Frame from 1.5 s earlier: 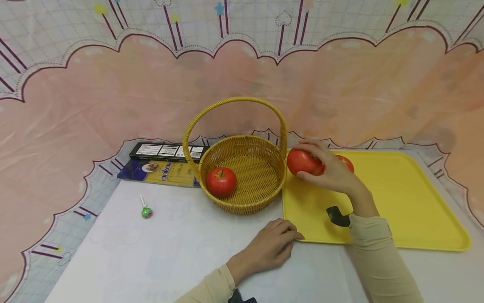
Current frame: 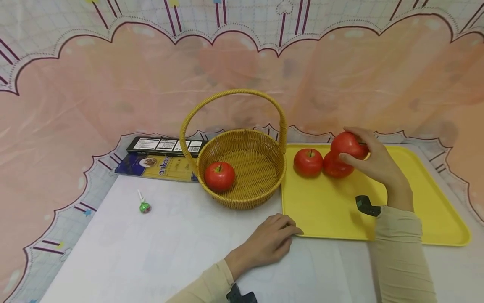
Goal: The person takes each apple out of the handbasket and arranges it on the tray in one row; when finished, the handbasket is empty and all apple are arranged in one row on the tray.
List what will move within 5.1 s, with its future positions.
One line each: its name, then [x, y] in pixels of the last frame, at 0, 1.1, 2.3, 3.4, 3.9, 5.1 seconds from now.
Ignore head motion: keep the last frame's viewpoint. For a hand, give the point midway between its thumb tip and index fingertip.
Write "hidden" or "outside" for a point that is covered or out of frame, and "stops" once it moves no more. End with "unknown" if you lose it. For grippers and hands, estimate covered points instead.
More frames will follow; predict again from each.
red apple: [348, 146] [367, 151] [367, 162] stops
right hand: [336, 142] [358, 145] [351, 162] [333, 158] [304, 161] [259, 163]

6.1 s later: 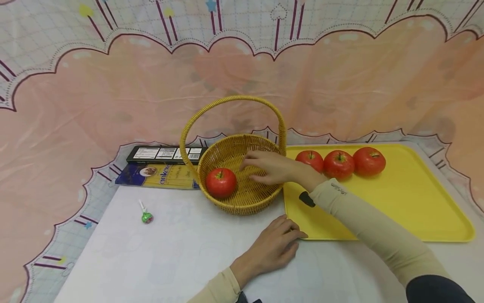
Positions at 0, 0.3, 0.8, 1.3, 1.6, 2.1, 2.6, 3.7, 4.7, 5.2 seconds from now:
red apple: [221, 183] [221, 183] [221, 183] [221, 183] [224, 185] [227, 185] [230, 183] [240, 179] [257, 172] [270, 169]
right hand: [240, 175] [233, 174] [219, 179] [215, 188] [215, 194] [217, 194] [220, 192] [230, 187] [246, 179] [260, 175]

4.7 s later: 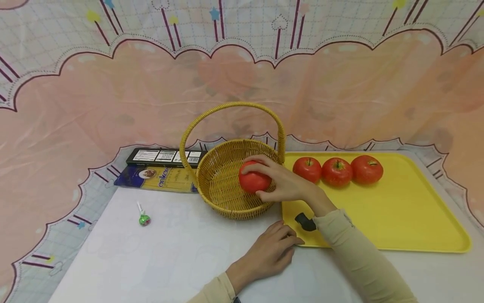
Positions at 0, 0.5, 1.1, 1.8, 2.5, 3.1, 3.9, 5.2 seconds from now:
red apple: [255, 178] [268, 174] [284, 166] [301, 159] [315, 158] [339, 155] [366, 154] [391, 157]
right hand: [244, 184] [258, 180] [276, 170] [292, 162] [306, 157] [329, 155] [355, 152] [378, 155]

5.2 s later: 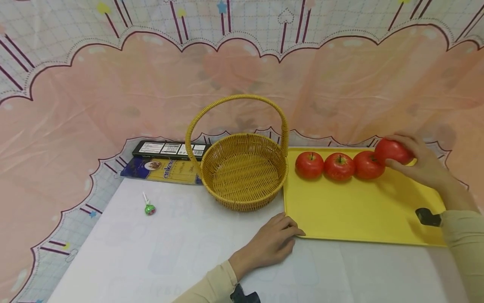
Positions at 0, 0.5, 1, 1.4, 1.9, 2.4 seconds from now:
red apple: [393, 152] [400, 155] [400, 156] [398, 159] [397, 163] [395, 164]
right hand: [381, 150] [387, 153] [385, 155] [384, 159] [382, 163] [380, 163]

